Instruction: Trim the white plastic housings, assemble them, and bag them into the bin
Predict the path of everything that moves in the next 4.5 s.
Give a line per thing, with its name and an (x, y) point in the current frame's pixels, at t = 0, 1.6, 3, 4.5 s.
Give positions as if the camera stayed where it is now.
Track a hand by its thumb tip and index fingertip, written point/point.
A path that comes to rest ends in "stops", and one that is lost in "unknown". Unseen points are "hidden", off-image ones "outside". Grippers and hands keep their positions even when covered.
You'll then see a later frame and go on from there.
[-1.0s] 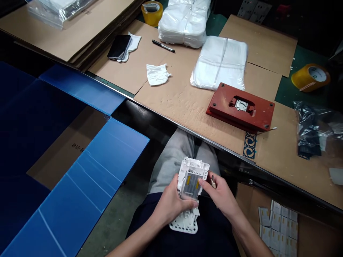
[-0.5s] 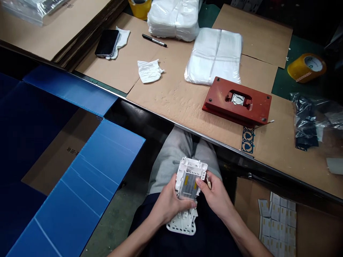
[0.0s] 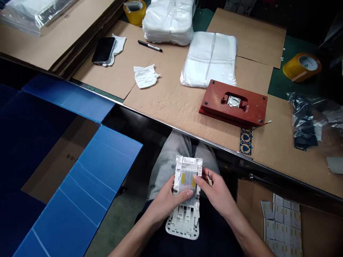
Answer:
white plastic housing: (185, 196) (197, 184) (191, 166) (191, 165)
black square gasket: (245, 148) (297, 119) (195, 167) (196, 165)
trimming knife with pale handle: (209, 180) (303, 150) (226, 176) (226, 175)
left hand: (194, 191)/(189, 176) (199, 162)/(195, 155) (196, 169)/(184, 167) (194, 170)/(185, 168)
right hand: (194, 177)/(190, 168) (295, 130)/(302, 130) (206, 167)/(210, 155) (206, 166)/(210, 154)

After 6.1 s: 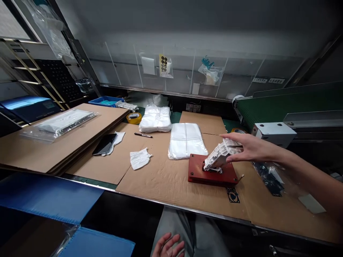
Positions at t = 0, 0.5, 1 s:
white plastic housing: (221, 154) (215, 160) (215, 158)
right hand: (227, 161)/(219, 136) (221, 170)/(212, 152) (220, 168)/(221, 156)

